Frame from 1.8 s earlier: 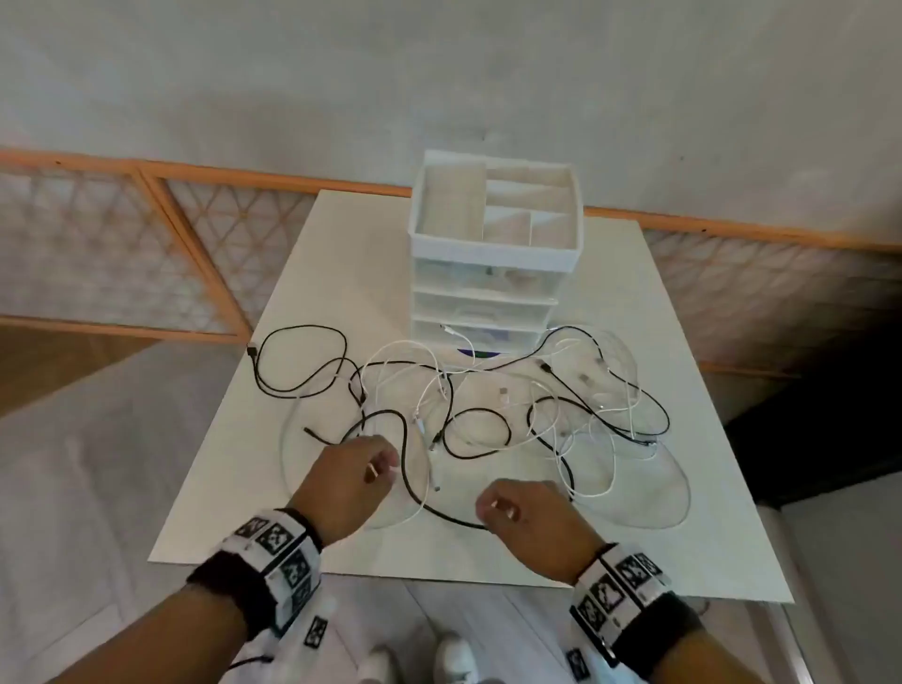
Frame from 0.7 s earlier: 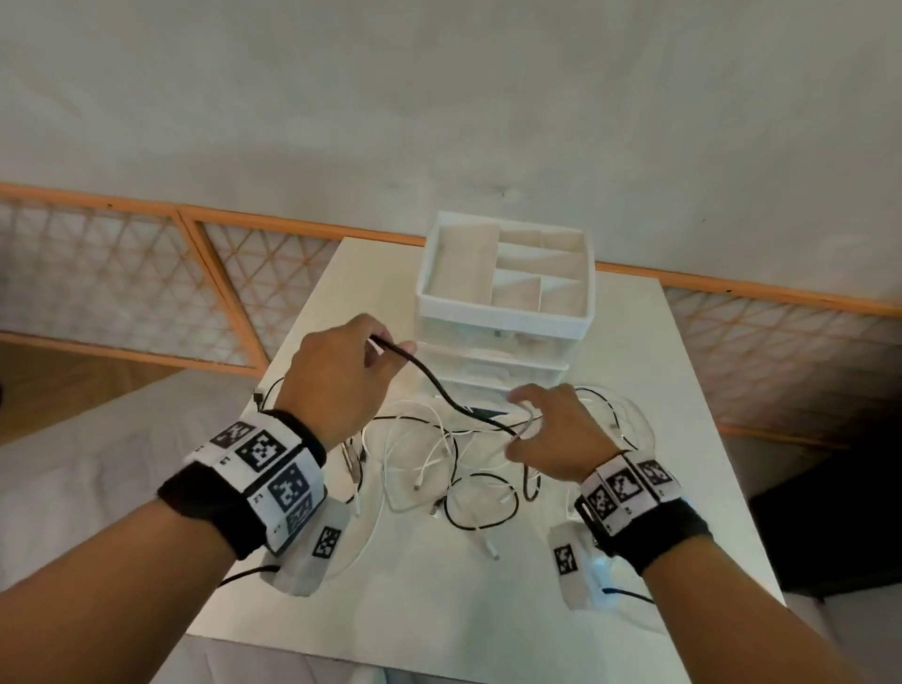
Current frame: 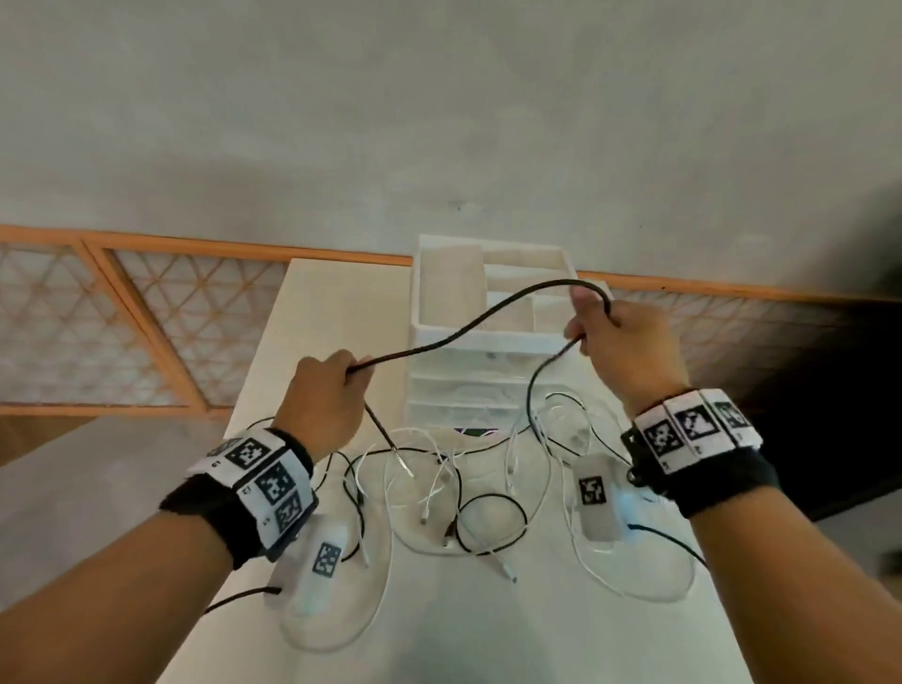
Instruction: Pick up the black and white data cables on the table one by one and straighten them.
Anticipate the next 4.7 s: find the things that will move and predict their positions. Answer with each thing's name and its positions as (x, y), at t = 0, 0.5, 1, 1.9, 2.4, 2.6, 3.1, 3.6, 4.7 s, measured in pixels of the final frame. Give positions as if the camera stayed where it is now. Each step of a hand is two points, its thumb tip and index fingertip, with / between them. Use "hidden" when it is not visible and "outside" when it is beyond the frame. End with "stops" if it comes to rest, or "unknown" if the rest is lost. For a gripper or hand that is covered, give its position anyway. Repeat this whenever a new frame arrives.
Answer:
bunch of black and white data cables: (479, 322) (531, 332) (590, 367) (517, 410) (492, 452) (485, 436) (531, 429) (541, 394) (523, 406)
left hand: (368, 358)/(355, 389) (356, 388)/(348, 435) (561, 398)/(532, 376) (482, 387)/(491, 419) (408, 481)/(414, 497) (418, 430)/(427, 443) (458, 437)/(463, 463) (509, 366)/(522, 390) (481, 395)/(494, 423)
right hand: (576, 279)/(564, 334) (719, 182)/(698, 210) (687, 170)/(634, 244) (518, 463)/(511, 422) (535, 531)/(518, 508) (538, 458)/(533, 466) (671, 308)/(672, 290) (561, 341)/(563, 373) (551, 332)/(545, 337)

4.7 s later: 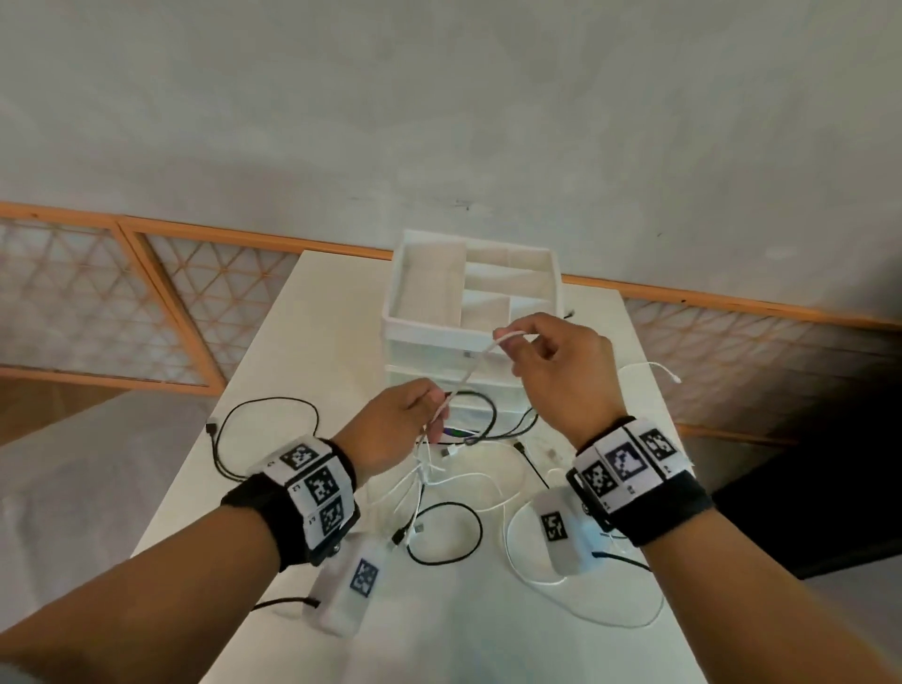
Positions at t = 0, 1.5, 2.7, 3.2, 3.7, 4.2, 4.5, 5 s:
bunch of black and white data cables: (476, 406) (475, 445) (481, 402) (472, 407) (490, 384) (494, 418) (482, 424) (483, 391)
left hand: (436, 391)/(444, 420) (449, 423)/(451, 452) (431, 385)/(436, 414) (374, 371)/(371, 407) (490, 364)/(478, 348) (410, 442)/(384, 469) (402, 413)/(373, 430) (466, 366)/(442, 409)
right hand: (506, 331)/(499, 337) (461, 472)/(473, 483) (498, 369)/(497, 379) (599, 266)/(587, 285) (531, 230)/(496, 270) (594, 286)/(612, 270) (577, 290)/(583, 296) (458, 436)/(461, 384)

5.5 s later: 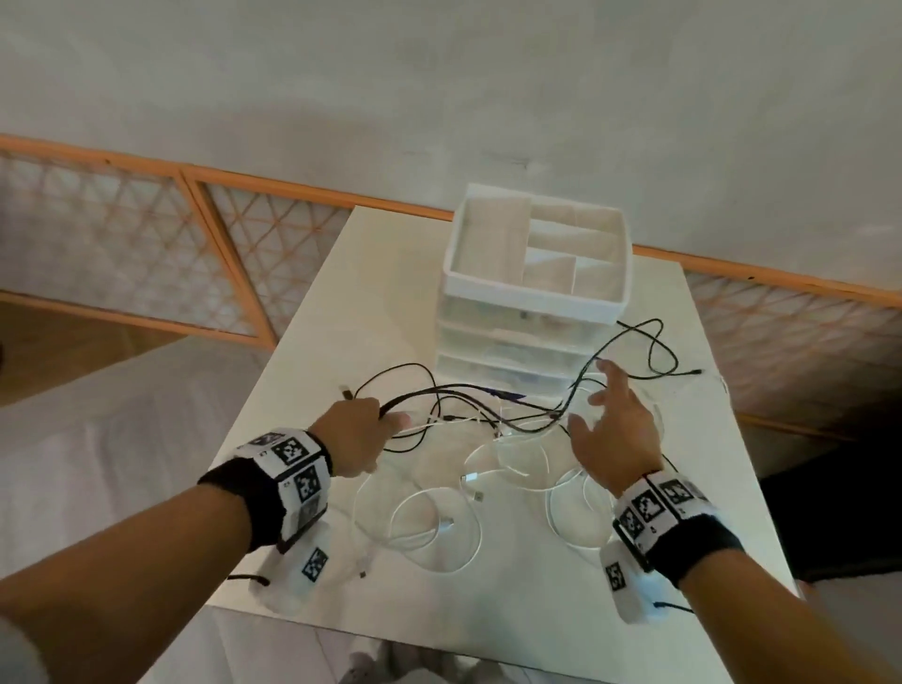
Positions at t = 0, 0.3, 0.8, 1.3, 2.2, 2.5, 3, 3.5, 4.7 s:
bunch of black and white data cables: (493, 409) (498, 396) (537, 332) (532, 338) (552, 389) (558, 326) (556, 384) (560, 371) (565, 372)
left hand: (402, 421)/(379, 443) (414, 370)/(404, 400) (512, 300)/(530, 325) (503, 301)/(518, 332) (465, 358)/(464, 385) (556, 302)/(557, 335) (470, 361)/(462, 389) (474, 321)/(461, 351) (511, 320)/(490, 353)
right hand: (569, 419)/(592, 369) (488, 463)/(495, 472) (569, 283)/(544, 277) (572, 352)/(556, 306) (764, 306)/(774, 291) (556, 325)/(561, 315) (713, 189)/(699, 203) (717, 200)/(724, 207) (648, 336)/(689, 300)

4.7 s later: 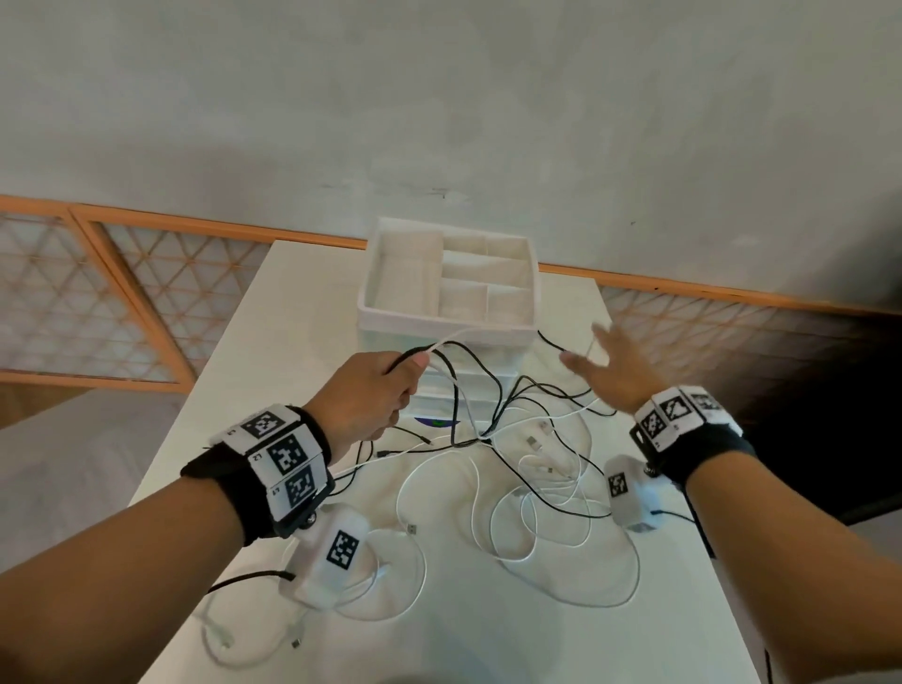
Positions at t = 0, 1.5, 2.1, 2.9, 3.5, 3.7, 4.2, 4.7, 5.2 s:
bunch of black and white data cables: (479, 402) (426, 419) (459, 390) (518, 391) (493, 404) (487, 386) (494, 356) (448, 423) (415, 395)
left hand: (424, 355)/(404, 390) (387, 426)/(381, 469) (368, 328)/(340, 370) (433, 340)/(407, 375) (413, 379)/(406, 405) (413, 339)/(401, 370) (453, 319)/(450, 363) (348, 437)/(339, 461) (349, 375)/(334, 412)
right hand: (560, 356)/(595, 318) (476, 351)/(466, 354) (589, 343)/(591, 361) (648, 189)/(619, 198) (608, 231)/(597, 235) (603, 384)/(573, 372) (545, 385)/(552, 398) (408, 497)/(390, 472) (393, 443)/(401, 438)

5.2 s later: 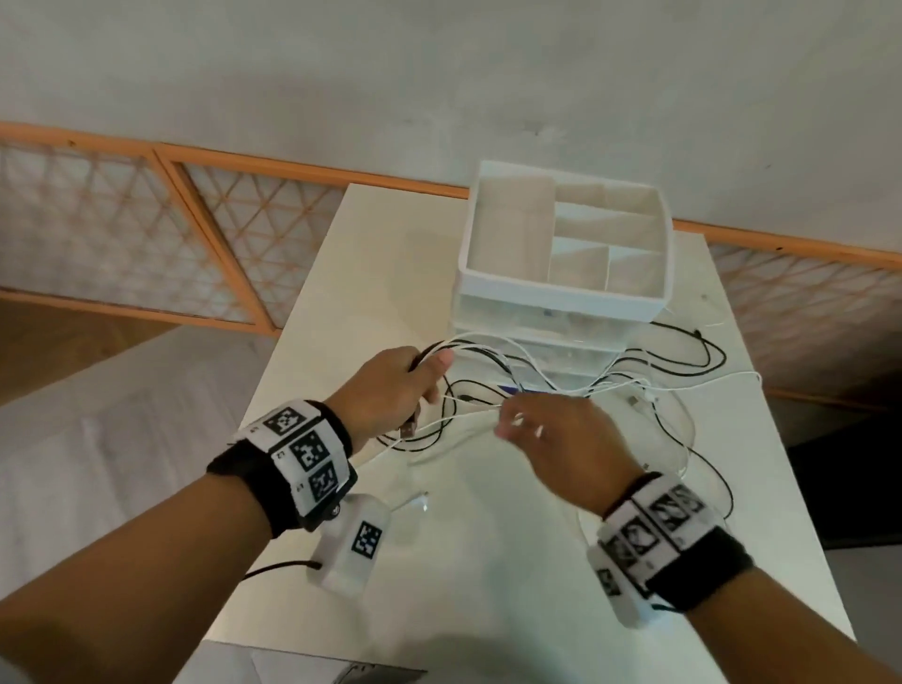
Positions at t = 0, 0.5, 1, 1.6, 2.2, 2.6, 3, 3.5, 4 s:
bunch of black and white data cables: (521, 374) (566, 397) (587, 363) (568, 392) (547, 355) (536, 346) (549, 350) (535, 362) (542, 408)
left hand: (450, 347)/(433, 386) (472, 377)/(450, 395) (549, 321)/(528, 347) (462, 359)/(450, 388) (547, 354)/(532, 385) (498, 333)/(474, 366) (541, 350)/(486, 370) (429, 383)/(399, 409) (431, 410)/(429, 430)
right hand: (496, 424)/(502, 418) (890, 227)/(881, 238) (607, 296)/(627, 315) (807, 193)/(819, 189) (541, 365)/(542, 343) (559, 383)/(580, 391) (541, 377)/(553, 317) (636, 375)/(638, 343) (433, 538)/(437, 513)

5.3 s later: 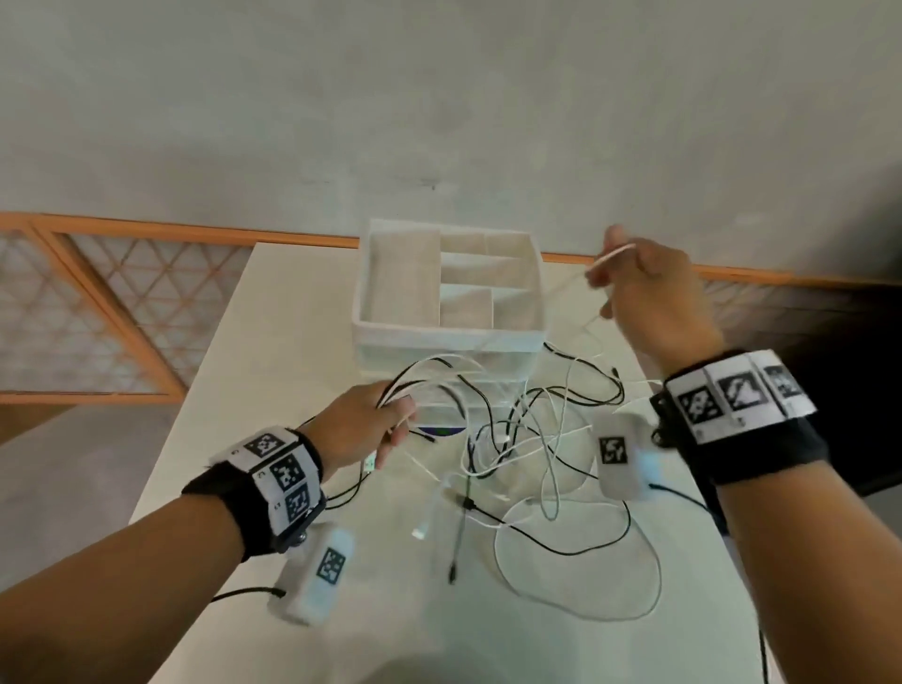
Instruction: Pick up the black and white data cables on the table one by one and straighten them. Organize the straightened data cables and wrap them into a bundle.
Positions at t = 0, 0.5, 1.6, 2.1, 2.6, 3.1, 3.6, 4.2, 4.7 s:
bunch of black and white data cables: (486, 409) (471, 437) (476, 389) (473, 417) (476, 429) (470, 407) (465, 405) (466, 400) (466, 364)
left hand: (409, 400)/(411, 422) (364, 428)/(364, 447) (393, 419)/(355, 455) (440, 437)/(401, 471) (388, 453)/(365, 473) (406, 399)/(410, 420) (423, 418)/(409, 440) (404, 374)/(404, 386) (380, 321)/(381, 355)
right hand: (609, 232)/(587, 279) (666, 242)/(641, 248) (565, 381)/(568, 354) (516, 412)/(516, 416) (479, 500)/(494, 513) (469, 460)/(465, 468) (447, 459)/(453, 462) (529, 438)/(533, 420) (539, 410)/(534, 391)

